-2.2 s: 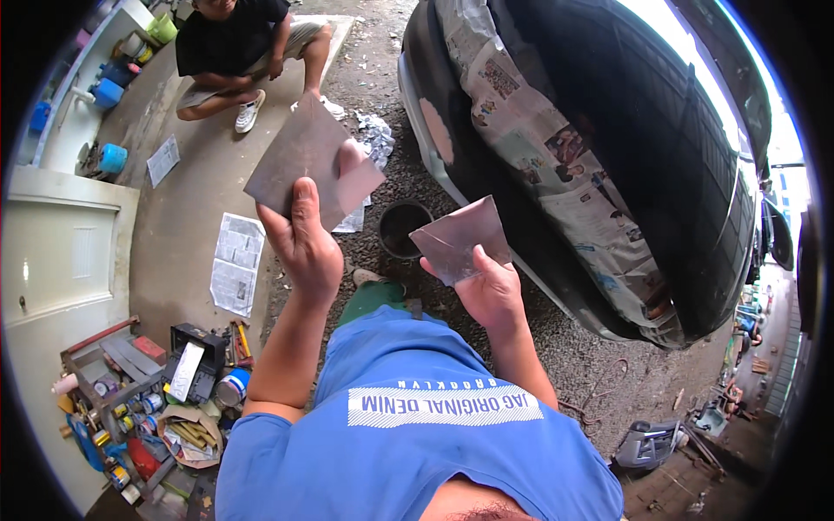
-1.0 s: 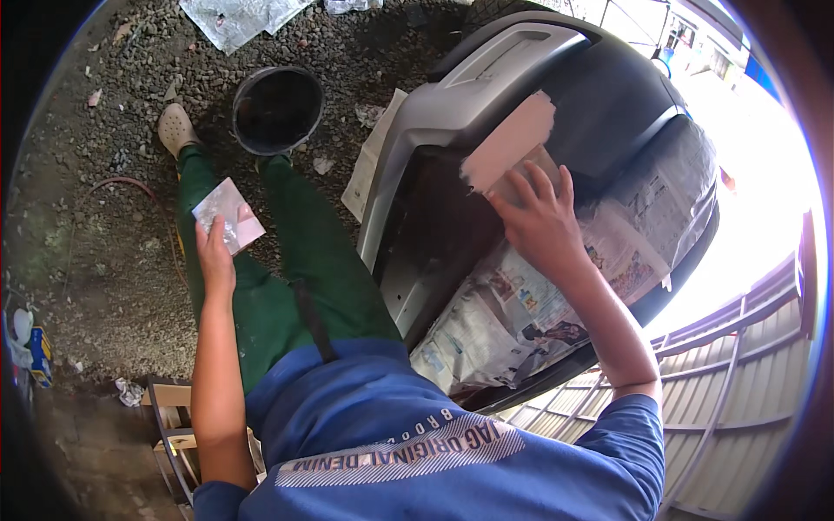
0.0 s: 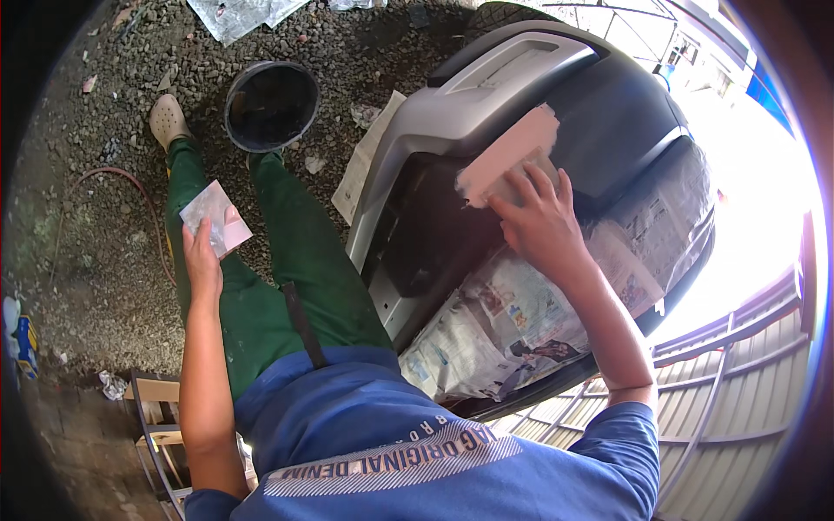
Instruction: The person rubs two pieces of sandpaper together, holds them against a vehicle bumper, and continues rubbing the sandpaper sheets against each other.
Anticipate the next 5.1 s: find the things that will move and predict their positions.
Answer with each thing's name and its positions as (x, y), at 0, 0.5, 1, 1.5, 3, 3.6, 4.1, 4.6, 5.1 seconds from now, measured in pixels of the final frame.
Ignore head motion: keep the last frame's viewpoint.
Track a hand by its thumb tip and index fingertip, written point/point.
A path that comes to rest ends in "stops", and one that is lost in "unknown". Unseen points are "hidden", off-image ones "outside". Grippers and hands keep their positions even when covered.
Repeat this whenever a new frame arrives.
square metal plate with a dab of pink filler: (215, 220) (215, 220) (215, 217) (215, 216) (212, 163) (212, 220) stops
thin rectangular metal filler spreader: (521, 182) (533, 175) (538, 165) (548, 161) (400, 227) (560, 155) (566, 164) (566, 143) (571, 142)
left hand: (202, 218)/(200, 207) (203, 217)/(200, 207) (202, 215)/(200, 205) (201, 216)/(200, 205) (194, 188)/(196, 163) (197, 213)/(199, 206) stops
right hand: (514, 224)/(499, 203) (528, 215)/(510, 189) (539, 207)/(521, 181) (548, 200)/(532, 175) (411, 285)/(392, 251) (560, 194)/(542, 170) (566, 197)/(548, 175) (564, 178)/(553, 153) (570, 178)/(559, 148)

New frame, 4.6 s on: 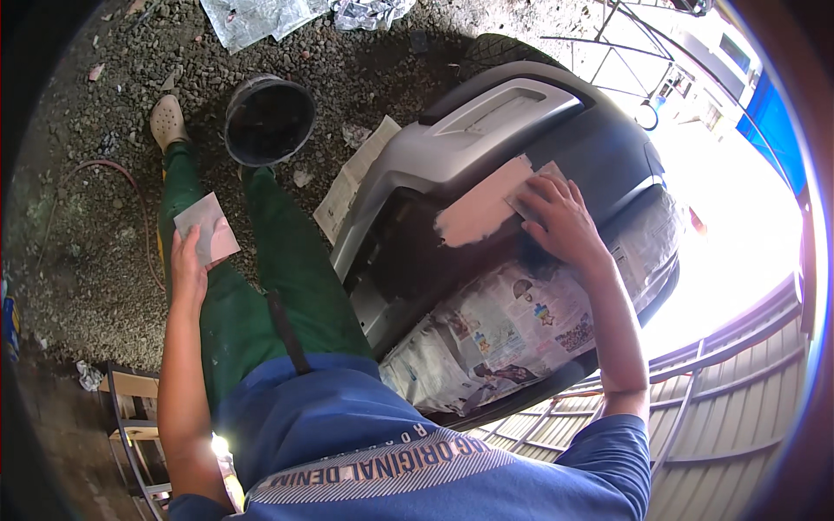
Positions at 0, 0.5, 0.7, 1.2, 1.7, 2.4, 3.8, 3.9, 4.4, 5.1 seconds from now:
thin rectangular metal filler spreader: (540, 193) (543, 192) (543, 189) (527, 200) (533, 216) (517, 233) (480, 234) (475, 230) (487, 238) (412, 292)
right hand: (534, 224)/(526, 200) (539, 224)/(532, 197) (538, 222)/(532, 196) (521, 235)/(509, 212) (527, 251)/(513, 228) (510, 264)/(496, 242) (472, 272)/(459, 251) (464, 266)/(453, 245) (473, 270)/(462, 247) (409, 337)/(404, 293)

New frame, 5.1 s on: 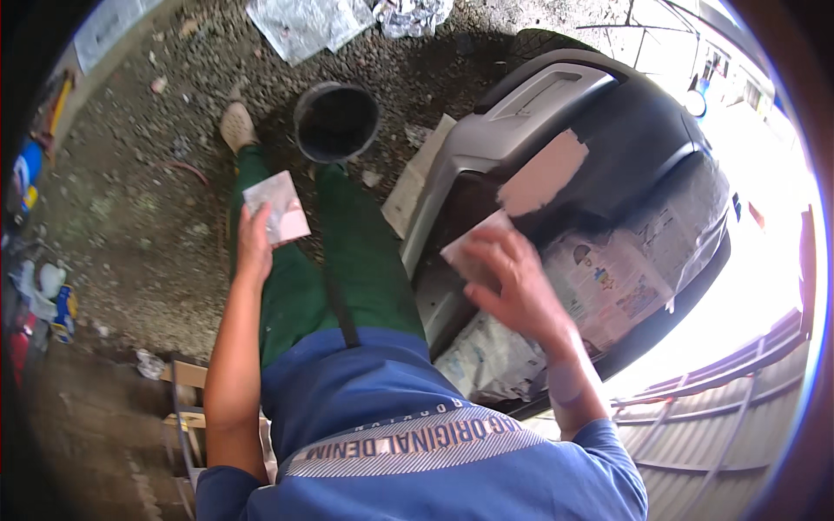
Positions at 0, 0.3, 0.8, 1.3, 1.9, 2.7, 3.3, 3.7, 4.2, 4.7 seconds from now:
square metal plate with a dab of pink filler: (276, 208) (269, 196) (438, 380) (445, 468) hidden (710, 72) (443, 36) outside outside outside
thin rectangular metal filler spreader: (478, 247) (453, 356) (480, 433) (441, 438) hidden (475, 214) (426, 282) (476, 181) (488, 188) (486, 168)
left hand: (265, 203)/(265, 194) (246, 181)/(254, 164) (446, 379)/(450, 347) (463, 476)/(473, 441) unknown
right hand: (477, 291)/(471, 248) (478, 381)/(458, 327) (454, 434)/(497, 429) (411, 440)/(447, 443) unknown

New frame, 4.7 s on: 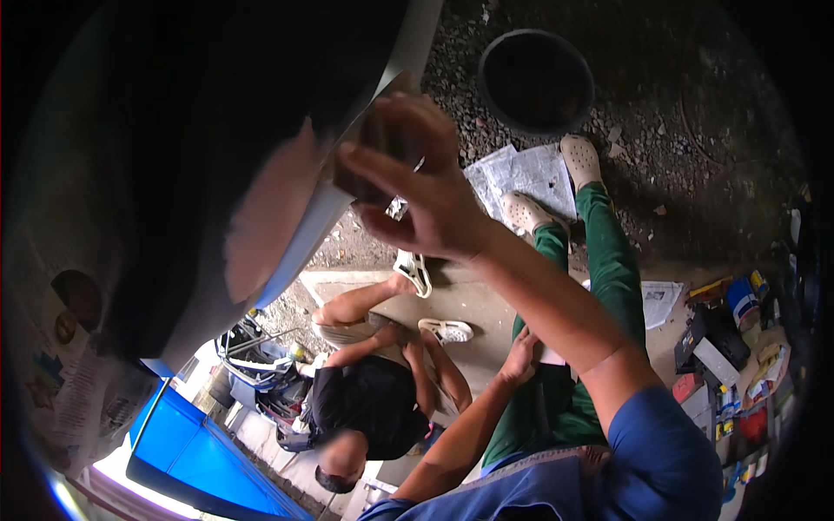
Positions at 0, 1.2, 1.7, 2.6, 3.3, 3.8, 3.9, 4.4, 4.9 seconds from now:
square metal plate with a dab of pink filler: (549, 352) (547, 337) (547, 336) (546, 335) (544, 332) (533, 320) (529, 326) outside outside
thin rectangular metal filler spreader: (378, 143) (352, 123) (378, 112) (384, 105) (407, 105) (637, 339) (672, 400) outside hidden
left hand: (542, 329)/(549, 317) (543, 327)/(550, 322) (542, 326)/(549, 321) (541, 325)/(548, 320) (539, 324)/(546, 318) (525, 315)/(532, 308) (519, 320)/(529, 312) outside outside
right hand: (365, 202)/(345, 152) (328, 176)/(312, 192) (355, 173)/(338, 185) (356, 167)/(334, 172) (397, 174)/(369, 174) (683, 350)/(651, 285) (741, 405)/(706, 358) outside unknown

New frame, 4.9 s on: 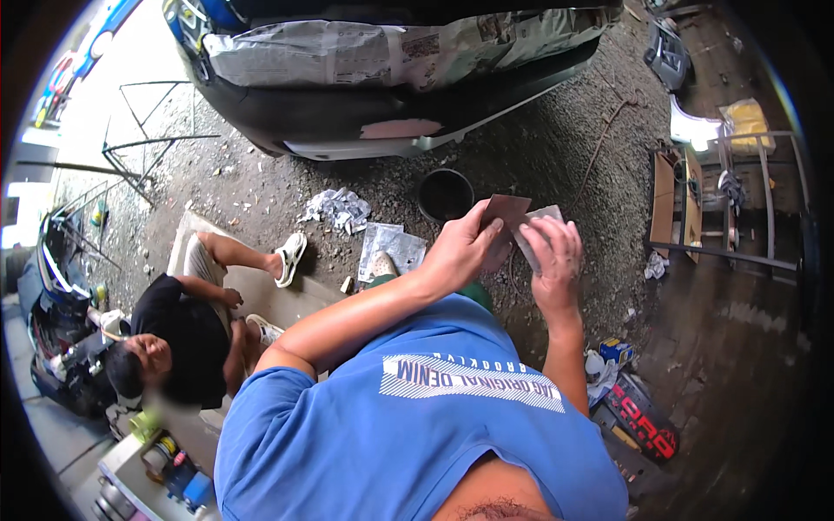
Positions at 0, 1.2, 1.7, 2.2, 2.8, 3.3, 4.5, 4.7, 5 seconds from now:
square metal plate with a dab of pink filler: (502, 231) (623, 294) (619, 295) (606, 256) (586, 181) (516, 147) (545, 132) (565, 182) (591, 219)
thin rectangular metal filler spreader: (540, 237) (602, 314) (616, 306) (619, 293) (622, 221) (588, 142) (589, 106) (605, 139) (630, 163)
left hand: (496, 222)/(495, 206) (622, 285)/(616, 273) (622, 289)/(618, 277) (607, 249)/(604, 240) (583, 169)/(583, 166) (511, 141)/(508, 137) (552, 128)/(523, 127) (570, 183)/(545, 182) (596, 222)/(574, 221)
right hand: (539, 255)/(527, 229) (603, 326)/(605, 313) (615, 315)/(617, 302) (618, 296)/(621, 288) (622, 223)/(627, 215) (619, 125)/(586, 123) (601, 117)/(580, 107) (619, 144)/(599, 139) (636, 152)/(619, 154)

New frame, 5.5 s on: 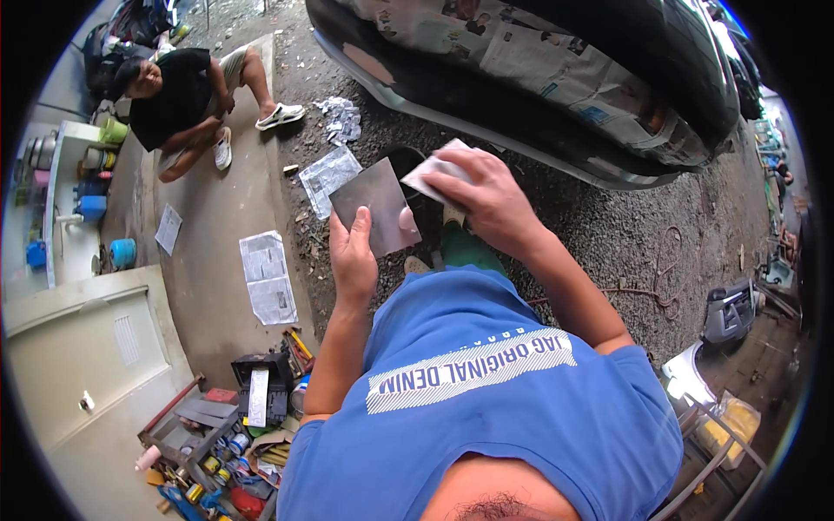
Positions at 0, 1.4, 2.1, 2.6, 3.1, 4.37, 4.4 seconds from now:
square metal plate with a dab of pink filler: (375, 208) (411, 252) (371, 221) (342, 252) (388, 274) stops
thin rectangular metal filler spreader: (440, 173) (484, 190) (356, 164) (318, 255) (370, 280) stops
left hand: (363, 208)/(355, 185) (388, 242)/(396, 223) (353, 222)/(355, 202) (335, 255)/(336, 253) (378, 274)/(380, 275) (381, 283)/(386, 285) (381, 282)/(386, 284)
right hand: (454, 195)/(429, 177) (510, 179)/(480, 168) (382, 142)/(355, 166) (380, 208)/(388, 202) (422, 243)/(422, 217) (418, 244)/(419, 225) (417, 243)/(418, 224)

